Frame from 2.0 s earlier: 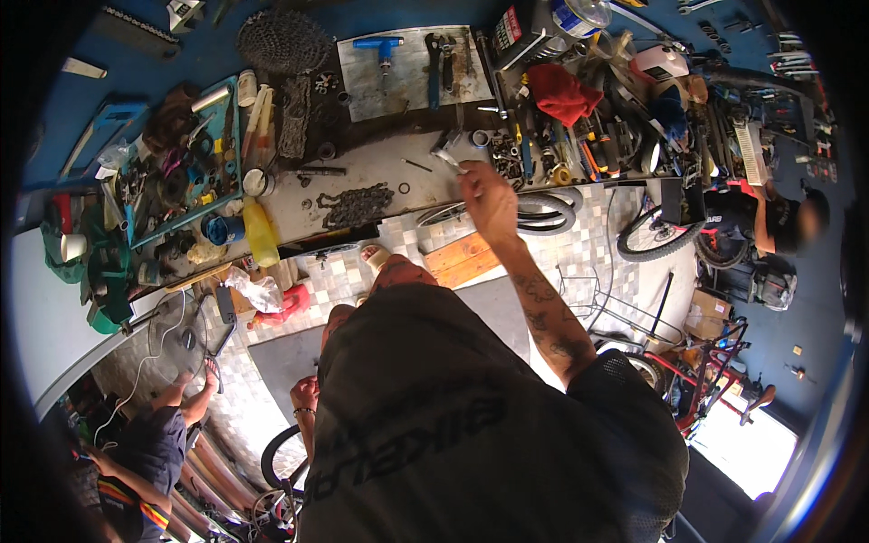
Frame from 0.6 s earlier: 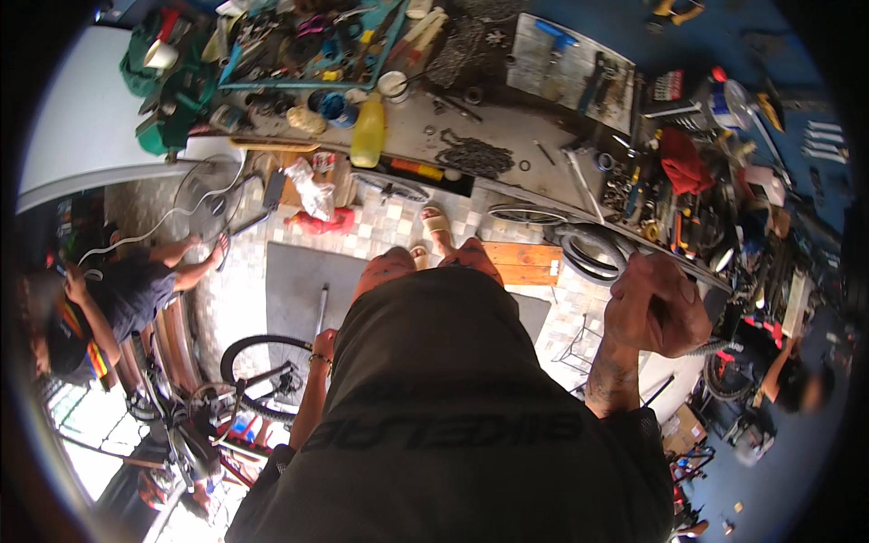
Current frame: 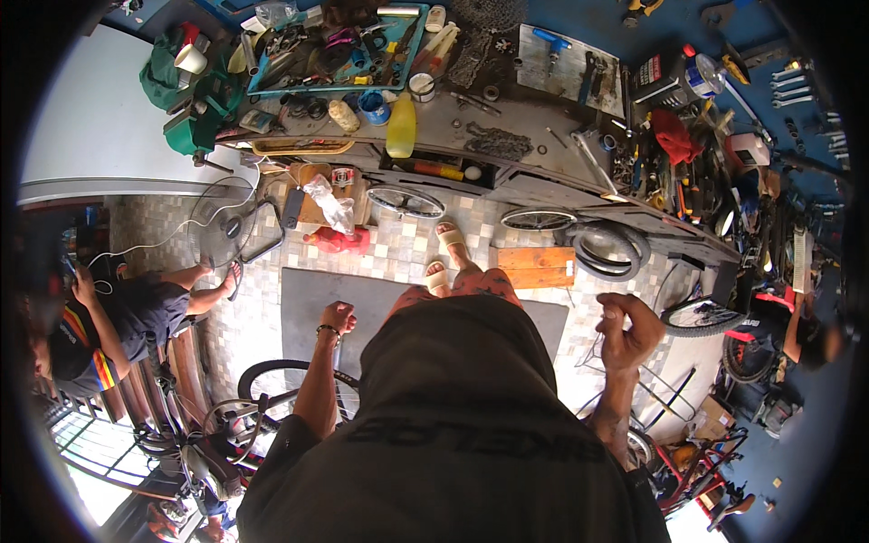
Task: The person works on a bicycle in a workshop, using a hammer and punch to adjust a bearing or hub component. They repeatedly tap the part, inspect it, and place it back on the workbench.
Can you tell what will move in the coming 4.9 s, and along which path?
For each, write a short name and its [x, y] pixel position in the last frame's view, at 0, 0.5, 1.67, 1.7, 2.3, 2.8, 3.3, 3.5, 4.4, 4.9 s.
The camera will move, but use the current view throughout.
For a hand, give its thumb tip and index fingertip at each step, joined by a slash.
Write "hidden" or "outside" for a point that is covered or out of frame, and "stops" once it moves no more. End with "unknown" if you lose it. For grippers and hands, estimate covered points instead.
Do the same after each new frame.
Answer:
red cloth: [673, 136] [673, 136] [673, 136] [668, 135] [699, 136] [727, 146] [765, 156] [759, 167] [727, 166] [727, 166]
left hand: [352, 306]/[353, 309] [360, 314]/[359, 316] [361, 305]/[358, 305] [360, 304]/[357, 305] [375, 335]/[371, 333] [375, 312]/[373, 314] [382, 315]/[378, 314] [378, 311]/[374, 310] [382, 325]/[375, 325] [380, 317]/[381, 324]
right hand: [605, 301]/[604, 299] [590, 340]/[596, 340] [667, 152]/[687, 147] [667, 149]/[691, 143] [719, 145]/[727, 142] [749, 148]/[755, 153] [792, 167]/[792, 173] [773, 163]/[788, 175] [754, 174]/[761, 171] [814, 166]/[815, 172]

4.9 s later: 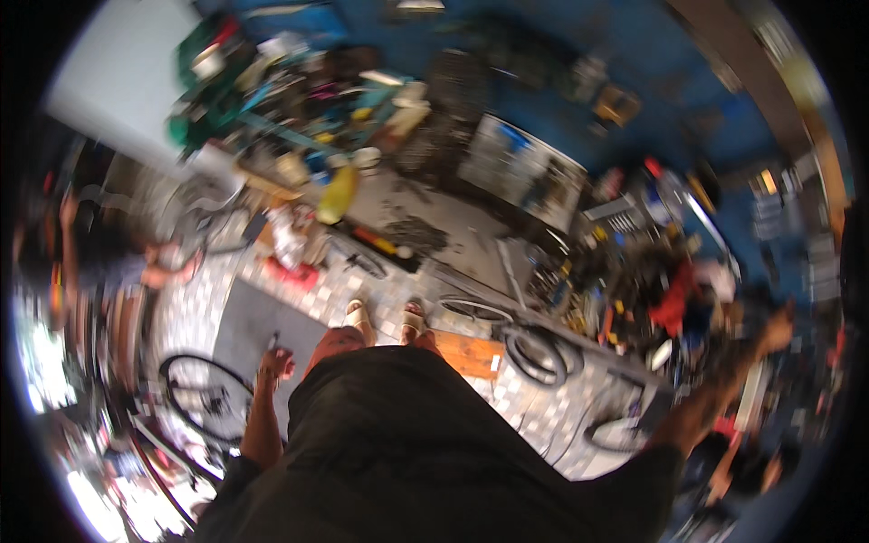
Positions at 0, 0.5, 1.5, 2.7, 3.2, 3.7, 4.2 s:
hammer with blue-taped head: hidden [660, 312] [169, 279] [137, 68] [144, 62] [149, 64] [155, 63]
steel punch rod: hidden hidden [271, 245] [193, 81] stops
left hand: [291, 352]/[290, 358] [339, 298]/[336, 287] [173, 260]/[175, 260] [137, 64]/[130, 83] [142, 61]/[129, 81] [147, 60]/[139, 75] [153, 49]/[148, 61]
right hand: [784, 299]/[784, 306] [608, 302]/[612, 305] [265, 254]/[268, 262] [185, 82]/[192, 91] [185, 84]/[187, 92] [181, 82]/[192, 93] [184, 82]/[196, 94]

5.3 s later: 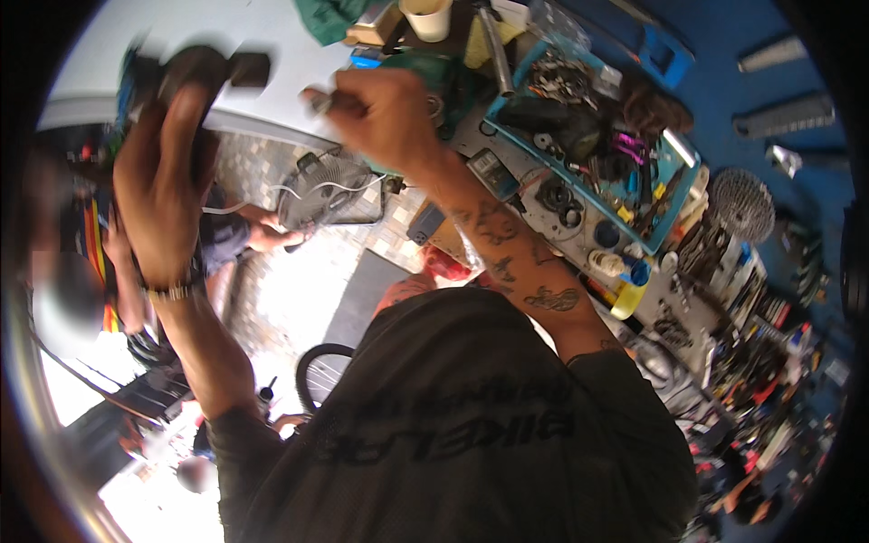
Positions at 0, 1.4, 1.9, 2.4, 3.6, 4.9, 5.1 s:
hammer with blue-taped head: [190, 81] [207, 152] [210, 147] [225, 143] [322, 114] [193, 118] [220, 69]
steel punch rod: [346, 105] [333, 104] [334, 100] [339, 97] [368, 95] [332, 65] [342, 53]
left hand: [191, 99]/[198, 111] [201, 173]/[211, 188] [207, 164]/[215, 181] [220, 158]/[229, 173] [295, 122]/[269, 135] [194, 126]/[217, 158] [219, 78]/[228, 118]
right hand: [310, 102]/[348, 110] [321, 86]/[350, 112] [319, 83]/[349, 112] [324, 79]/[352, 109] [340, 83]/[353, 101] [329, 51]/[341, 80] [338, 38]/[345, 70]

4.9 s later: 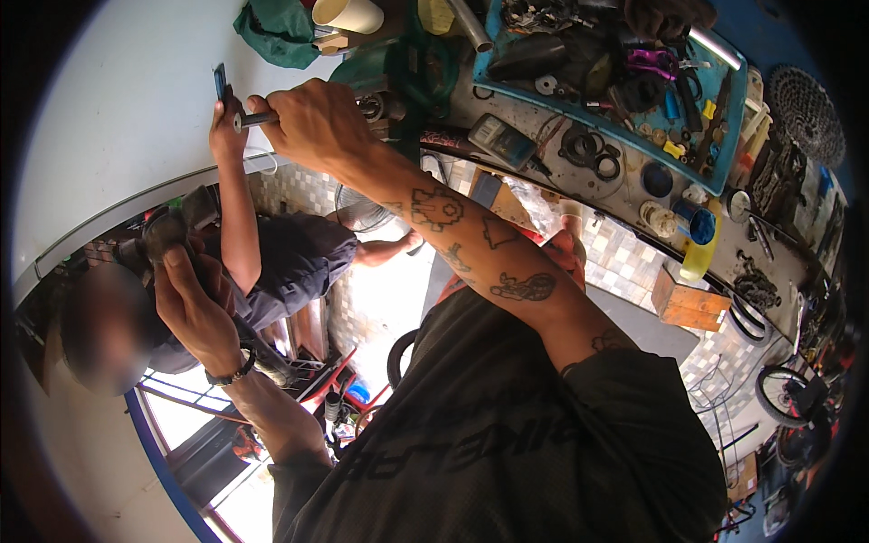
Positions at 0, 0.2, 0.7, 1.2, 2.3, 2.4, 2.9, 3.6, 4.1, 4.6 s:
hammer with blue-taped head: [166, 236] [162, 197] [160, 115] [210, 32] [152, 216] [157, 223] [187, 228] [215, 240] stops
steel punch rod: [269, 117] [271, 103] [270, 97] [286, 70] [275, 134] [276, 137] [288, 140] [290, 167] [291, 170] [297, 174]
left hand: [166, 245]/[200, 249] [160, 210]/[191, 220] [158, 130]/[174, 143] [198, 40]/[202, 78] [146, 227]/[186, 231] [152, 235]/[192, 237] [189, 242]/[225, 233] [215, 251]/[248, 237] stops
right hand: [257, 110]/[288, 122] [255, 96]/[287, 111] [257, 85]/[285, 103] [275, 62]/[299, 85] [258, 120]/[293, 130] [261, 124]/[293, 131] [271, 129]/[301, 131] [264, 161]/[297, 155] stops

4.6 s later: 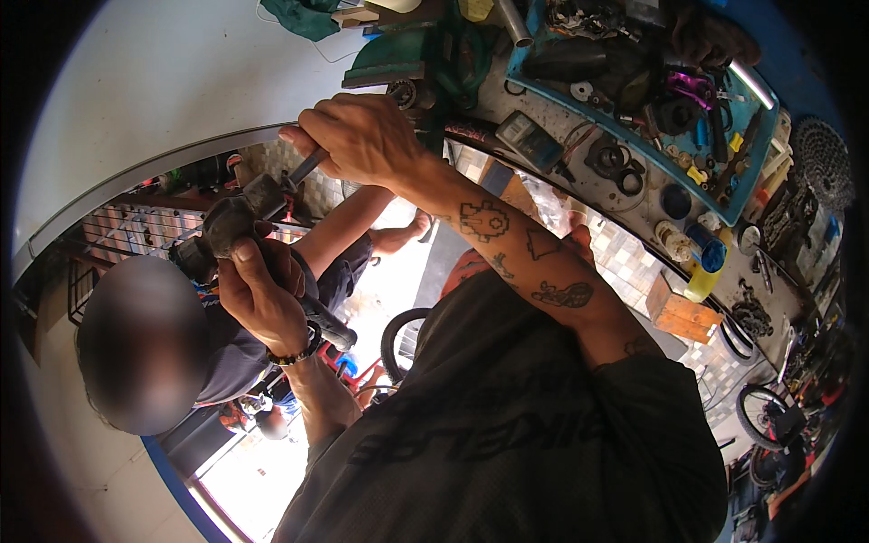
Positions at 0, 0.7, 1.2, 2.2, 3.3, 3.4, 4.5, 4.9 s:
hammer with blue-taped head: [230, 227] [228, 228] [229, 226] [203, 268] [255, 249] [254, 244] [151, 183] [109, 155]
steel punch rod: [315, 159] [316, 163] [313, 161] [320, 149] [373, 75] [376, 76] [360, 49] [358, 45]
left hand: [230, 241]/[265, 225] [228, 244]/[263, 226] [231, 241]/[265, 226] [212, 276]/[234, 258] [258, 258]/[285, 260] [258, 252]/[285, 256] [193, 57]/[210, 59] unknown
right hand: [286, 140]/[320, 134] [289, 144]/[323, 138] [286, 141]/[316, 136] [295, 129]/[333, 129] [283, 28]/[332, 48] [287, 26]/[333, 47] [306, 24]/[359, 50] [307, 39]/[361, 59]

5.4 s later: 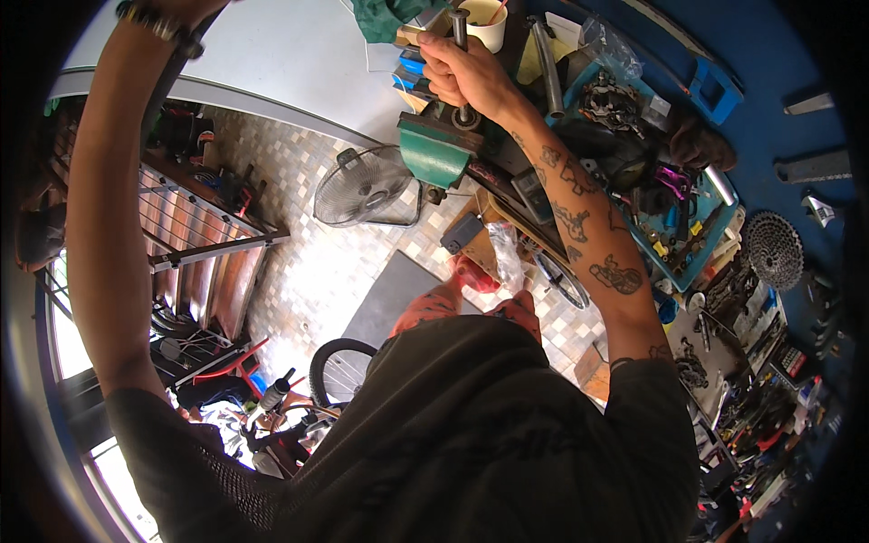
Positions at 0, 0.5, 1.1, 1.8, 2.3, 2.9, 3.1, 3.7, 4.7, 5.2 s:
hammer with blue-taped head: [174, 65] [226, 32] [218, 142] [241, 131] [162, 205] [255, 146] [263, 188] [329, 265] [390, 280] [397, 295]
steel punch rod: [462, 61] [403, 114] [377, 121] [370, 131] [384, 129] [373, 117] [517, 89] [518, 135] [713, 370] hidden
left hand: outside [207, 61]/[217, 75] [210, 157]/[239, 165] [235, 150]/[260, 157] [228, 198]/[249, 188] [261, 160]/[281, 182] [264, 201]/[279, 220] [329, 267]/[338, 289] [395, 280]/[388, 301] [401, 298]/[399, 314]
right hand: [421, 40]/[450, 69] [389, 98]/[393, 104] [365, 95]/[385, 116] [360, 105]/[386, 122] [378, 103]/[386, 113] [370, 82]/[381, 98] [500, 80]/[496, 89] [508, 157]/[510, 149] [699, 363]/[701, 369] [736, 348]/[743, 348]

